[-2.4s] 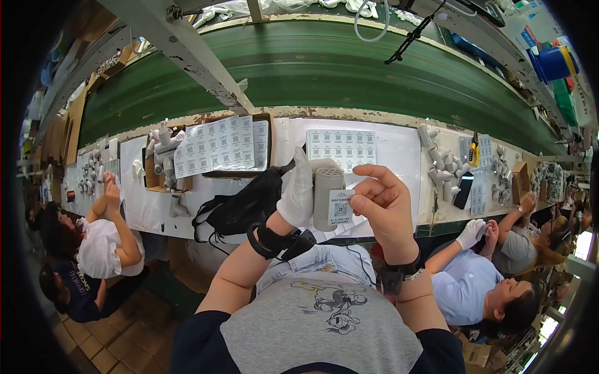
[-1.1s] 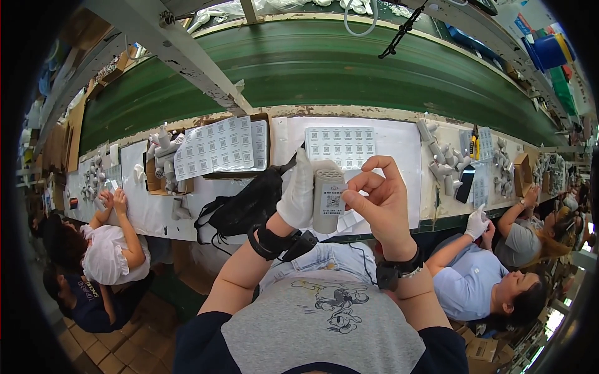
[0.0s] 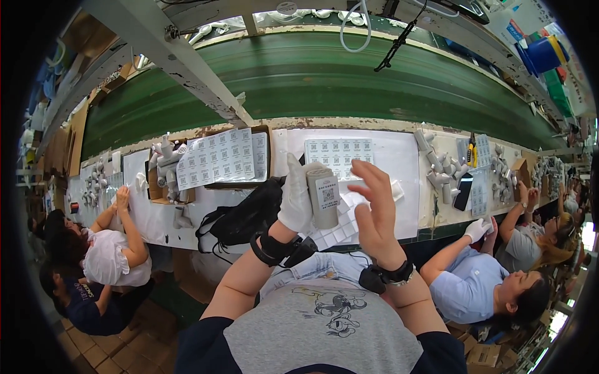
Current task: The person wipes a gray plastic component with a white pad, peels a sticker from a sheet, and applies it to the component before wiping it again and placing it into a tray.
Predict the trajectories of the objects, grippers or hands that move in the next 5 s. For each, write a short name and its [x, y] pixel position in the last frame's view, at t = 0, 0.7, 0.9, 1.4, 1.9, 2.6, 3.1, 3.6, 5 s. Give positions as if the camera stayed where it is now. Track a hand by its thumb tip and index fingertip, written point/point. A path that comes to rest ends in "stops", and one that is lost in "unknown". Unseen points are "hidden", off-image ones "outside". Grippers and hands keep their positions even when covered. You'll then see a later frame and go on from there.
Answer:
gray plastic component: [322, 196] [318, 188] [322, 187] [325, 180] [326, 214] [315, 236] [321, 236] [316, 240] [334, 257]
QR code sticker: [328, 193] [322, 181] [328, 178] [331, 195] [332, 209] [322, 230] [324, 232] [325, 233] hidden
white wiping pad: [397, 192] [397, 192] [397, 192] [397, 192] [393, 188] [362, 212] [356, 206] [362, 220] [368, 225]
left hand: [285, 158]/[332, 177] [272, 159]/[320, 166] [276, 158]/[322, 166] [314, 169]/[320, 173] [335, 194]/[341, 206] [324, 200]/[341, 215] [347, 229]/[330, 216] [312, 199]/[343, 224] [358, 244]/[343, 232]
right hand: [351, 204]/[358, 168] [322, 222]/[335, 162] [328, 222]/[345, 158] [322, 221]/[321, 184] [390, 191]/[400, 183] [352, 218]/[354, 205] [342, 215]/[345, 207] [348, 224]/[348, 215] [357, 230]/[362, 227]

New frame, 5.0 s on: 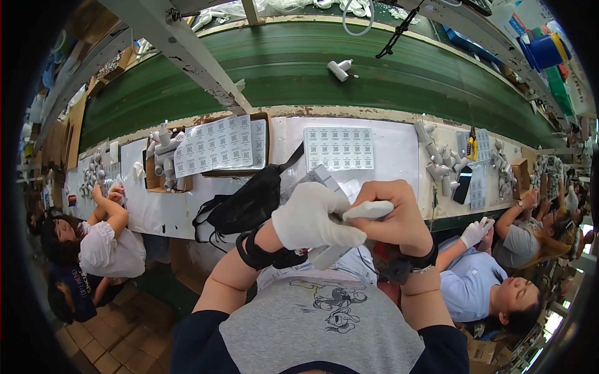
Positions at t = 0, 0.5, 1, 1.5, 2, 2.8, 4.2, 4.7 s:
gray plastic component: [332, 245] [331, 229] [331, 230] [331, 231] [330, 240] [329, 228] [302, 195] [343, 199]
QR code sticker: hidden [344, 225] [344, 226] [344, 227] [345, 236] [341, 224] [305, 185] hidden
white wiping pad: [369, 210] [385, 204] [384, 206] [385, 210] [382, 217] [366, 198] [388, 194] [372, 186]
left hand: [358, 231]/[342, 220] [347, 206]/[343, 208] [346, 203]/[339, 209] [347, 199]/[336, 211] [354, 212]/[336, 220] [339, 195]/[329, 212] [290, 142]/[324, 198] [326, 162]/[333, 176]
right hand: [357, 217]/[362, 213] [369, 216]/[374, 202] [367, 218]/[370, 210] [366, 219]/[366, 210] [368, 226]/[363, 219] [354, 213]/[354, 209] [370, 195]/[366, 188] [357, 187]/[347, 177]

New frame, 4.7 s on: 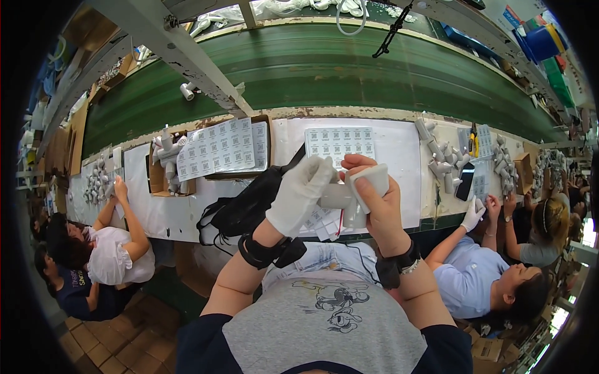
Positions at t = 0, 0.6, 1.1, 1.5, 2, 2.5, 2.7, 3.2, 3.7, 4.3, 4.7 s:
gray plastic component: [344, 198] [348, 188] [337, 195] [335, 196] [329, 200] [336, 201] [339, 204] [343, 201] [334, 184] stops
white wiping pad: [371, 184] [389, 194] [371, 186] [367, 187] [350, 170] [358, 174] [360, 174] [399, 186] [394, 192] [358, 185] [348, 202]
left hand: [326, 162]/[333, 176] [347, 194]/[333, 170] [355, 206]/[343, 182] [348, 200]/[332, 182] [340, 199]/[337, 185] [336, 190]/[331, 179] [351, 207]/[350, 192] [343, 214]/[325, 190] [309, 161]/[309, 157] [332, 170]/[318, 162] [326, 163]/[312, 160]
right hand: [357, 185]/[347, 176] [386, 191]/[383, 178] [355, 187]/[349, 176] [353, 190]/[348, 179] [336, 178]/[333, 168] [340, 179]/[345, 171] [342, 176]/[347, 172] [400, 175]/[394, 171] [389, 187]/[386, 180] [340, 186]/[348, 178] [335, 201]/[340, 176]

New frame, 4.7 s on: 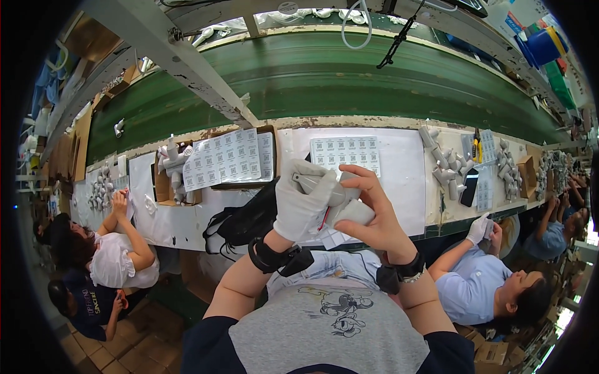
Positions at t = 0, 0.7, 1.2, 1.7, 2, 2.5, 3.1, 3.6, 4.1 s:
gray plastic component: [337, 196] [340, 203] [342, 201] [354, 195] [350, 199] [328, 176] [316, 183] [327, 189] [330, 191]
QR code sticker: hidden hidden hidden hidden hidden [341, 163] [341, 171] [340, 178] hidden
white wiping pad: [355, 214] [375, 194] [372, 198] [386, 190] [376, 191] [392, 190] [338, 189] [366, 193] [365, 186]
left hand: [332, 176]/[318, 172] [325, 172]/[318, 176] [323, 170]/[321, 175] [318, 177]/[323, 159] [335, 200]/[348, 179] [345, 206]/[351, 201] [337, 216]/[344, 191] [344, 221]/[350, 202] [325, 170]/[339, 163]
right hand: [341, 213]/[347, 189] [374, 179]/[370, 168] [372, 193]/[367, 162] [379, 182]/[366, 168] [372, 182]/[361, 172] [399, 176]/[386, 172] [329, 190]/[332, 183] [356, 179]/[360, 169] [358, 175]/[356, 163]

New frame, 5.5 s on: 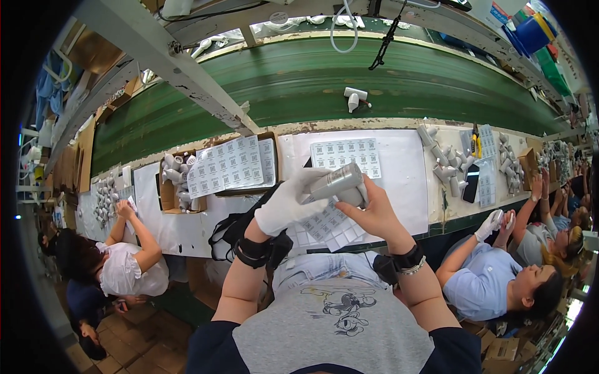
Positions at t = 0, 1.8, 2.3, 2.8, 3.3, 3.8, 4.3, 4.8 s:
gray plastic component: [337, 184] [354, 238] [355, 235] [323, 202] [232, 227] [202, 235] [195, 222] [195, 222]
white wiping pad: [363, 194] [396, 198] [373, 207] [364, 193] [385, 181] [395, 199] [386, 198] [365, 197]
left hand: [331, 207]/[330, 175] [338, 226]/[345, 227] [343, 231]/[356, 228] [336, 208]/[327, 193] [201, 218]/[218, 212] [186, 229]/[198, 230] [219, 216]/[216, 216] [326, 202]/[315, 190]
right hand: [339, 209]/[342, 177] [406, 186]/[378, 172] [367, 211]/[362, 178] [355, 188]/[342, 189] [378, 181]/[374, 177] [389, 198]/[393, 195] [381, 198]/[390, 186] [367, 202]/[369, 188]

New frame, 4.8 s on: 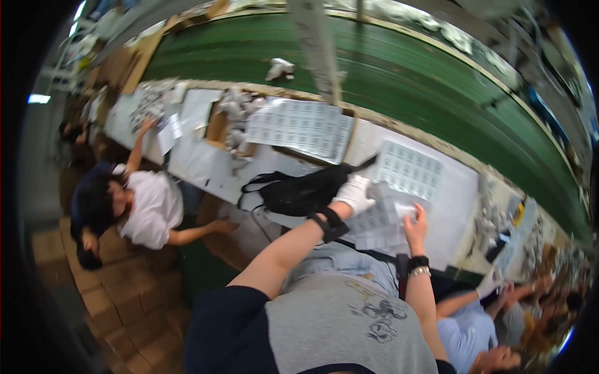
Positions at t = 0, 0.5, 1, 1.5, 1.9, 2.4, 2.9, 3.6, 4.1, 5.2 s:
small QR sticker sheet: [376, 211] [367, 217] [376, 209] [385, 215] [395, 196] [396, 211] [388, 238] [385, 238] [373, 233] [396, 205]
QR code sticker: hidden hidden hidden hidden hidden hidden hidden [395, 206] [397, 202] [490, 211]
left hand: [372, 199]/[367, 184] [376, 200]/[370, 196] [382, 197]/[378, 194] [378, 199]/[380, 193] [374, 207]/[386, 210] [384, 208]/[388, 204] [386, 214]/[382, 214] [384, 214]/[383, 213] [376, 205]/[373, 206] [433, 225]/[432, 198]
right hand: [407, 216]/[414, 204] [406, 207]/[412, 196] [387, 210]/[393, 196] [393, 218]/[393, 213] [416, 216]/[432, 204] [408, 224]/[412, 219] [406, 214]/[407, 208] [403, 211]/[407, 201] [399, 219]/[402, 214] [474, 227]/[488, 214]

